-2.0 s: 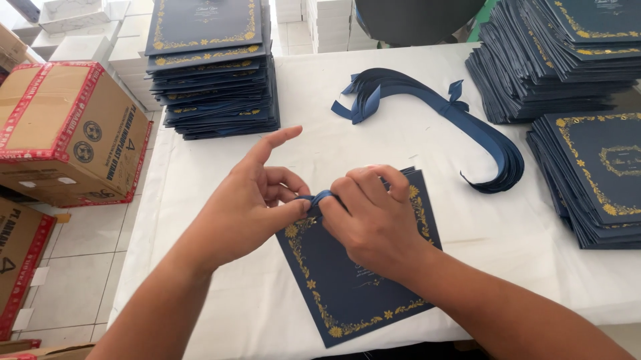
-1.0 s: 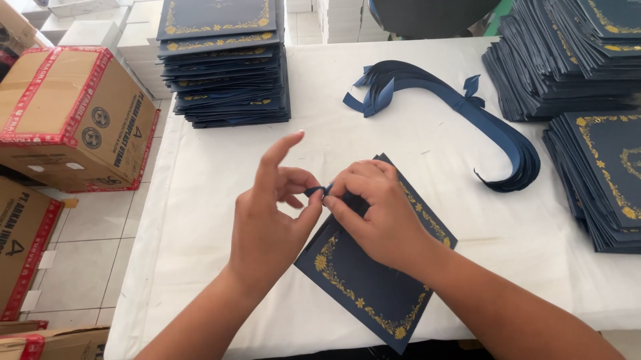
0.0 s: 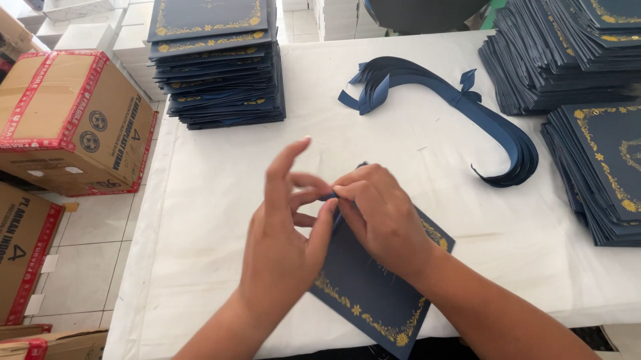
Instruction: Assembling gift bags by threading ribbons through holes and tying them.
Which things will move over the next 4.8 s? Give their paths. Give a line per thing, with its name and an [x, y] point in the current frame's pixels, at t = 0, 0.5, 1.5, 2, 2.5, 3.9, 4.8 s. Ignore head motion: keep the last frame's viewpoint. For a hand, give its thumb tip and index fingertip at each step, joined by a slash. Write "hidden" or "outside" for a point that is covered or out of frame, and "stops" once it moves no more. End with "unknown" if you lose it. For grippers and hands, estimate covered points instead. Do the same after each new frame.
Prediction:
navy gift bag with gold floral border: [376, 262] [375, 267] [377, 271] [378, 271] [379, 273] [360, 254] [364, 257]
blue satin ribbon: [330, 198] [344, 216] [333, 212] [327, 200] [328, 197] [345, 184] [347, 193]
left hand: [328, 204]/[304, 143] [336, 196]/[335, 183] [322, 194]/[325, 200] [315, 185]/[318, 190] [314, 195]/[338, 170] [334, 185]/[339, 213] [340, 191]/[341, 220]
right hand: [337, 194]/[340, 195] [352, 215]/[353, 214] [335, 205]/[336, 199] [335, 202]/[333, 201] [332, 199]/[334, 197] [355, 175]/[351, 174] [352, 194]/[354, 188]

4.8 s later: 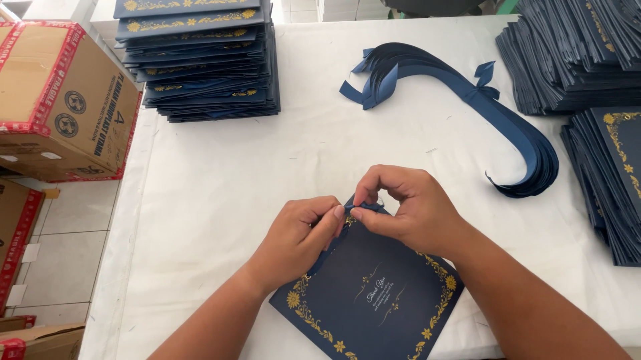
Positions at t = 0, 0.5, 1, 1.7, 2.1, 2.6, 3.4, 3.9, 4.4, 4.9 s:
navy gift bag with gold floral border: [367, 285] [368, 284] [368, 284] [371, 285] [371, 285] [373, 283] [422, 313] outside [440, 333] [405, 157]
blue satin ribbon: [349, 209] [347, 207] [347, 203] [362, 218] [367, 221] [360, 216] [414, 208] outside [416, 342] [283, 140]
left hand: [340, 206]/[340, 239] [331, 201]/[342, 225] [337, 202]/[344, 225] [350, 211]/[354, 235] [354, 213]/[355, 236] [357, 215]/[358, 230] [356, 280]/[342, 243] outside outside [302, 173]/[284, 159]
right hand: [354, 210]/[357, 204] [358, 209]/[352, 196] [356, 196]/[352, 196] [352, 221]/[354, 214] [358, 218]/[363, 215] [366, 214]/[366, 212] [451, 176]/[451, 176] [529, 334]/[599, 317] outside/[447, 330] [492, 289]/[498, 268]

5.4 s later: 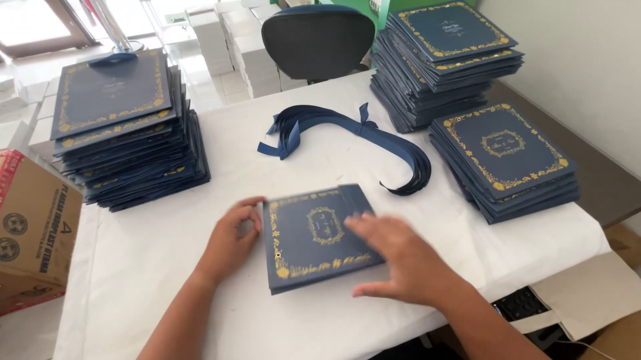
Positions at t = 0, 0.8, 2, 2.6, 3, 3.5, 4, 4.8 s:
navy gift bag with gold floral border: [322, 236] [302, 263] [306, 269] stops
blue satin ribbon: hidden hidden [473, 87] [363, 256] [401, 225] [386, 229] [382, 225] [384, 218]
left hand: [254, 230]/[255, 232] [337, 289]/[329, 224] [328, 279]/[315, 225] [298, 273]/[293, 279] [303, 266]/[304, 254] [284, 246]/[284, 233] [270, 232]/[268, 217] [275, 235]/[276, 226]
right hand: [353, 295]/[346, 223] [372, 129]/[381, 129] [516, 99]/[510, 103] [415, 245]/[415, 249] [330, 242]/[319, 218] [277, 237]/[276, 234] [288, 226]/[286, 238] [282, 238]/[282, 235]

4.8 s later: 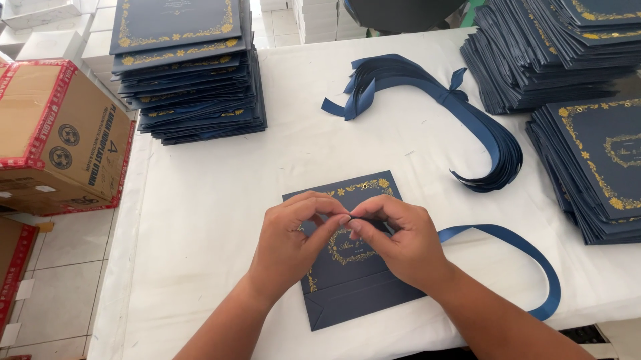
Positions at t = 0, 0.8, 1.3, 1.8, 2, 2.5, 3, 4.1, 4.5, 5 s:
navy gift bag with gold floral border: [354, 249] [354, 249] [354, 249] [354, 249] [354, 249] [354, 249] [354, 249] [364, 273] [361, 295] [364, 294]
blue satin ribbon: [491, 230] [494, 233] [492, 233] [491, 236] [491, 235] [487, 233] [491, 233] [523, 232] [507, 234] [507, 235]
left hand: [345, 218]/[349, 208] [346, 224]/[348, 216] [339, 229]/[347, 221] [344, 222]/[347, 214] [339, 223]/[345, 218] [336, 226]/[340, 221] [335, 223]/[346, 212] [346, 226]/[340, 192] [328, 217]/[342, 234] [340, 234]/[345, 214]
right hand: [352, 223]/[351, 219] [358, 221]/[355, 219] [357, 221]/[350, 220] [358, 220]/[356, 219] [355, 222]/[352, 219] [353, 228]/[350, 221] [353, 214]/[350, 215] [367, 209]/[370, 214] [353, 223]/[357, 226] [354, 227]/[356, 229]

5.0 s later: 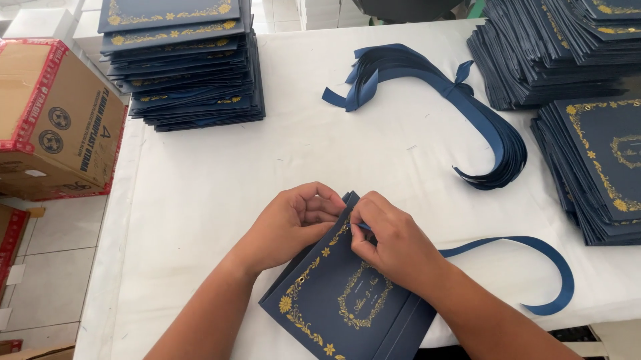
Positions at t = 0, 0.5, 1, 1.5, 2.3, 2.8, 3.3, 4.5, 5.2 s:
navy gift bag with gold floral border: [361, 292] [364, 294] [363, 290] [362, 291] [348, 288] [343, 283] [347, 282] [352, 288] [350, 293]
blue satin ribbon: [511, 238] [509, 236] [502, 232] [497, 228] [403, 244] [366, 219] [363, 225] [375, 269] [348, 285]
left hand: [339, 232]/[344, 211] [341, 235]/[345, 213] [340, 235]/[350, 205] [337, 226]/[347, 195] [302, 207]/[309, 176] [315, 202]/[335, 188] [317, 192]/[316, 192] [362, 303]/[358, 278] [371, 308]/[356, 332]
right hand: [353, 224]/[355, 227] [350, 231]/[355, 233] [351, 229]/[355, 235] [345, 232]/[355, 240] [364, 215]/[361, 205] [369, 209]/[370, 183] [373, 238]/[381, 232] [367, 219]/[352, 175] [374, 227]/[349, 188]

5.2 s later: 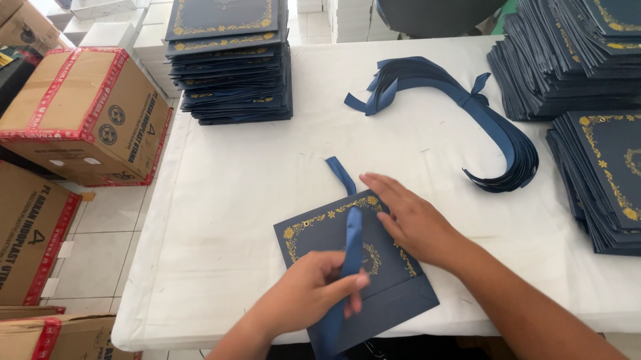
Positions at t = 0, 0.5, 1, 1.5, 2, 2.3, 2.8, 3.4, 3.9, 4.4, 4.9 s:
blue satin ribbon: [352, 255] [257, 220] [336, 227] [325, 248] [317, 247] [318, 248] [318, 246] [319, 250] [320, 254] [324, 250] [325, 248]
left hand: [370, 276]/[355, 295] [170, 243]/[167, 258] [326, 195]/[342, 173] [335, 191]/[332, 177] [315, 167]/[312, 167] [326, 176]/[318, 170] [320, 171]/[314, 166] [320, 174]/[319, 164] [321, 183]/[319, 175] [317, 172]/[316, 174] [315, 171]/[317, 172]
right hand: [381, 213]/[360, 177] [380, 222]/[363, 195] [351, 147]/[321, 143] [336, 169]/[304, 179] [321, 180]/[324, 180] [320, 179]/[325, 177] [315, 182]/[319, 177] [322, 173]/[319, 176] [320, 181]/[320, 190] [318, 181]/[323, 176] [323, 176]/[324, 177]

